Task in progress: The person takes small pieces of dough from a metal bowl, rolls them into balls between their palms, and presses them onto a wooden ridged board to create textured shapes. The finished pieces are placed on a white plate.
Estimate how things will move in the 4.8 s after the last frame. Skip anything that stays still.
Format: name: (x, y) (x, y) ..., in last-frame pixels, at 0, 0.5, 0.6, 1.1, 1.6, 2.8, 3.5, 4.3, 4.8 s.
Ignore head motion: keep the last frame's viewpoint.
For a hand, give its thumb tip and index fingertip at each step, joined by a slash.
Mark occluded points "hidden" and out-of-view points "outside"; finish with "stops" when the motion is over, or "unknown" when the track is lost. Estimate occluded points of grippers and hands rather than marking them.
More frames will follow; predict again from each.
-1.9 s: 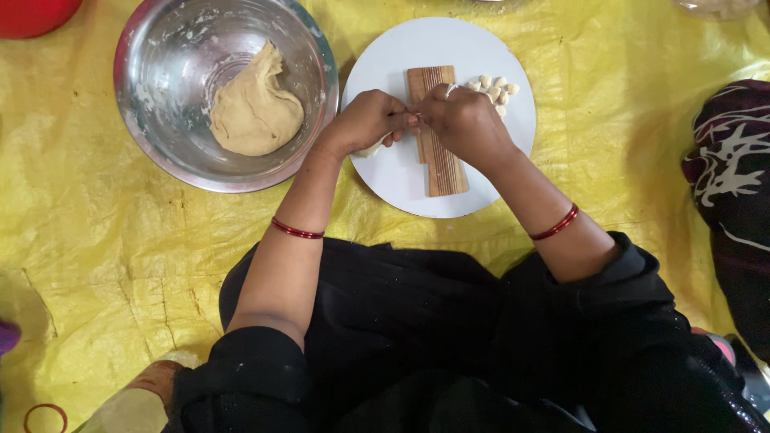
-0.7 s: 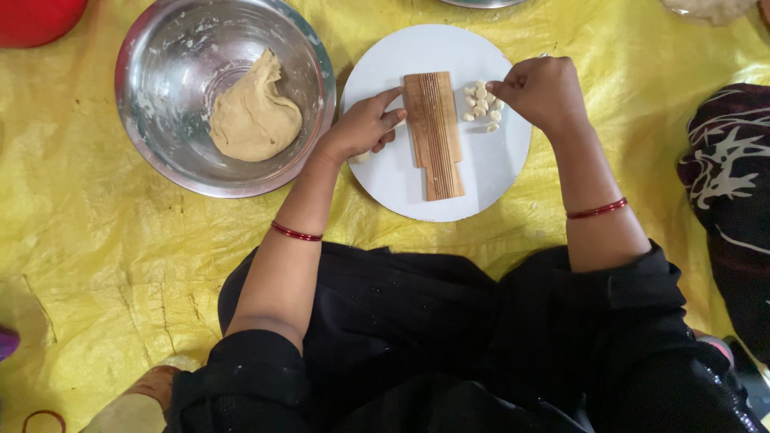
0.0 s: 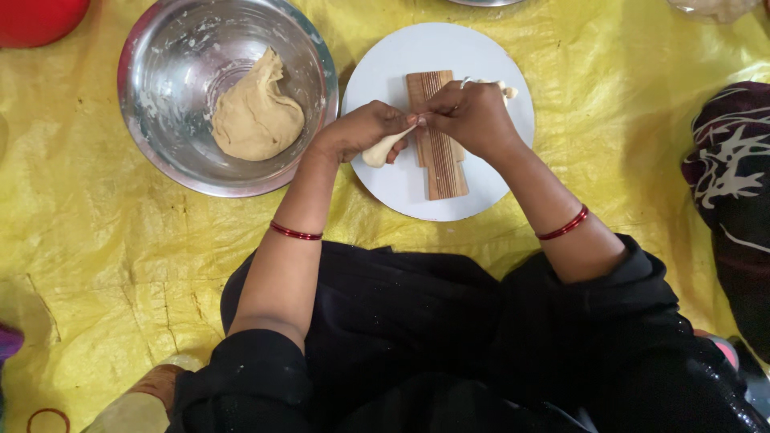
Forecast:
hand-sized dough lump: (380, 149) (377, 149) (376, 149) (380, 109) (395, 119) hidden hidden (388, 122) (388, 122)
left hand: (419, 114)/(420, 135) (414, 124)/(404, 142) (414, 125)/(405, 143) (377, 56)/(412, 96) (395, 62)/(419, 105) (405, 102)/(392, 117) (412, 114)/(413, 91) (418, 80)/(437, 77) (439, 96)/(479, 65)
right hand: (422, 119)/(423, 110) (421, 130)/(422, 126) (423, 135)/(422, 129) (492, 94)/(504, 93) (437, 98)/(444, 99) (555, 69)/(569, 82) (594, 78)/(586, 68) (488, 122)/(496, 101) (439, 182)/(453, 71)

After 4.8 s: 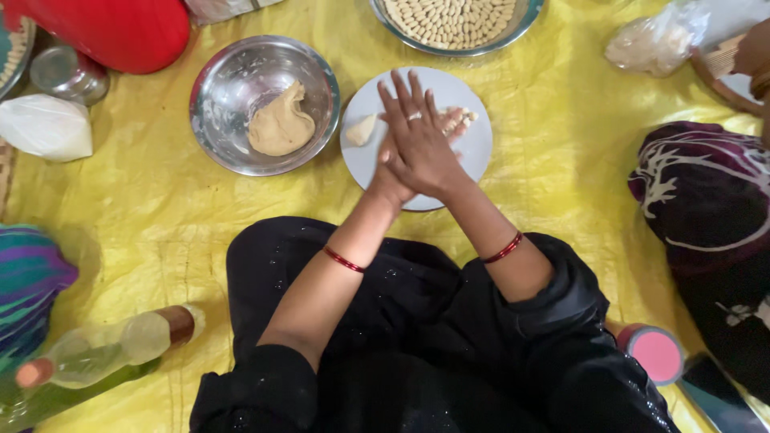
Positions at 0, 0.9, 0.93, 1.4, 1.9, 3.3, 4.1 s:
small dough piece: hidden hidden hidden hidden (405, 162) (420, 122) (391, 115)
left hand: (394, 113)/(431, 98) (393, 115)/(432, 99) (390, 114)/(430, 97) (379, 110)/(446, 109) (384, 102)/(440, 114) (400, 182)/(394, 118) (402, 180)/(397, 116)
right hand: (367, 150)/(376, 80) (354, 189)/(353, 111) (355, 185)/(356, 109) (357, 167)/(363, 97) (402, 143)/(388, 95) (428, 136)/(431, 131) (412, 130)/(416, 113)

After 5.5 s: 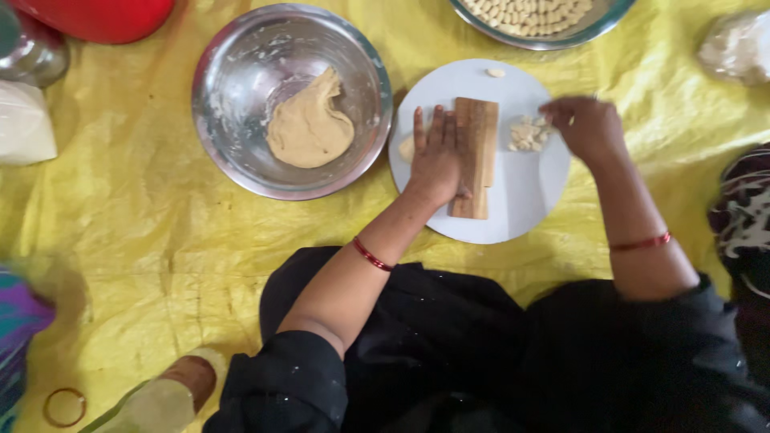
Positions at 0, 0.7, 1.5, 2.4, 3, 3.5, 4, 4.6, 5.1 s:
small dough piece: hidden (472, 166) hidden hidden (477, 139) (481, 145) (482, 126) (484, 106) (509, 86)
left hand: (465, 199)/(455, 120) (477, 120)/(491, 95) (481, 140)/(518, 118) (446, 123)/(507, 133) (423, 82)/(454, 71) (476, 195)/(462, 122) stops
right hand: (550, 116)/(543, 107) (470, 178)/(484, 123) (436, 183)/(452, 103) (459, 183)/(437, 108) (468, 144)/(477, 129) (477, 148)/(484, 135) (482, 118)/(494, 95) (487, 110)/(495, 97) (546, 98)/(546, 86)

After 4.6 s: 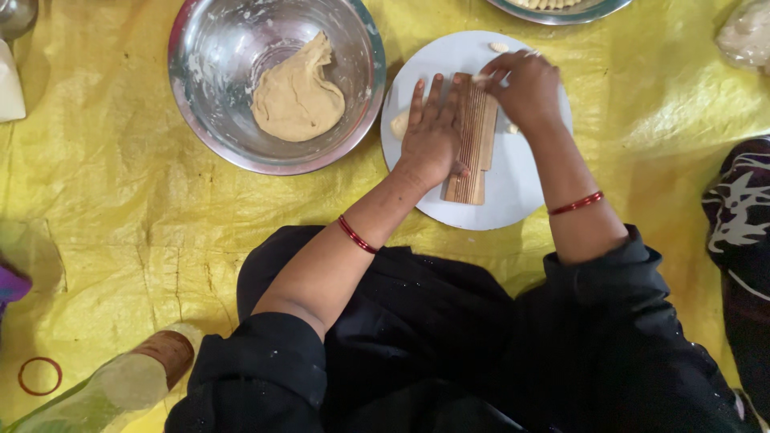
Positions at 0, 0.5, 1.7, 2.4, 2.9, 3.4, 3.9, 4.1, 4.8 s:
small dough piece: (480, 79) (519, 54) stops
small dough piece: hidden hidden (541, 126) hidden hidden hidden (469, 154) (466, 140) (485, 113)
left hand: (464, 178)/(456, 93) (463, 179)/(453, 94) (462, 78)/(473, 64) (464, 97)/(499, 73) (453, 101)/(507, 62) (458, 100)/(532, 89) (430, 76)/(509, 76) (418, 60)/(493, 52) (458, 167)/(457, 92)
right hand: (479, 86)/(489, 72) (540, 79)/(542, 65) (544, 131)/(549, 114) (416, 151)/(426, 77) (432, 131)/(464, 56) (420, 181)/(450, 80) (518, 94)/(509, 46) (460, 155)/(465, 129) (475, 120)/(479, 108)

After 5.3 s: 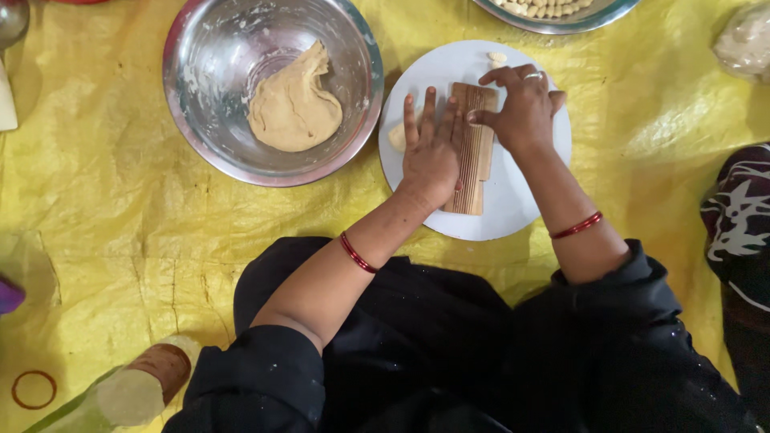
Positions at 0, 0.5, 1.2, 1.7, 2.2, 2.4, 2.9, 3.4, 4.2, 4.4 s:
small dough piece: (474, 120) (459, 37) stops
left hand: (456, 184)/(456, 112) (457, 188)/(454, 112) (459, 187)/(457, 124) (423, 137)/(427, 124) (451, 178)/(446, 177) (469, 231)/(454, 210) outside outside outside outside
right hand: (469, 122)/(488, 83) (475, 98)/(498, 66) (626, 262)/(639, 248) (700, 348)/(658, 340) (698, 341)/(664, 335) (703, 338)/(675, 331) outside (503, 307)/(492, 286) (452, 293)/(458, 288) (488, 195)/(488, 185)

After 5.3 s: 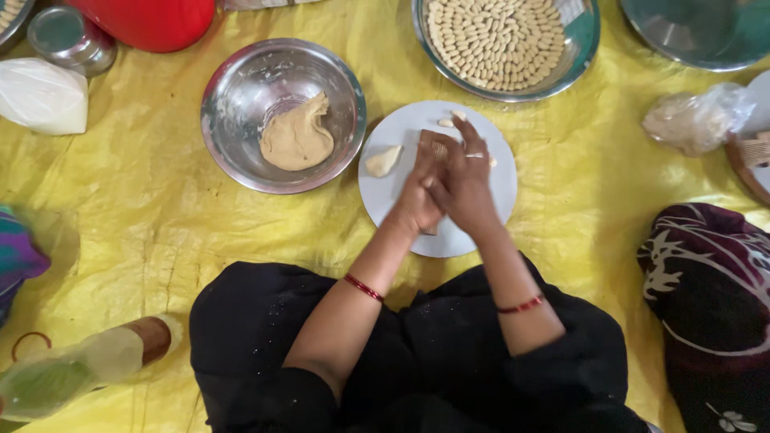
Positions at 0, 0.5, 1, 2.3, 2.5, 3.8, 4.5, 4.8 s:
small dough piece: hidden hidden hidden (419, 185) (464, 160) (435, 174) (456, 144) (456, 144)
left hand: (426, 142)/(462, 140) (393, 152)/(428, 107) (403, 137)/(434, 115) (376, 126)/(418, 120) (435, 173)/(431, 167) (424, 198)/(414, 164) (422, 209)/(412, 166) (420, 201)/(416, 166)
right hand: (429, 179)/(441, 134) (394, 181)/(429, 119) (392, 191)/(408, 130) (422, 186)/(424, 177) (458, 164)/(460, 154) (437, 170)/(448, 153) (494, 142)/(502, 134) (497, 186)/(490, 162)

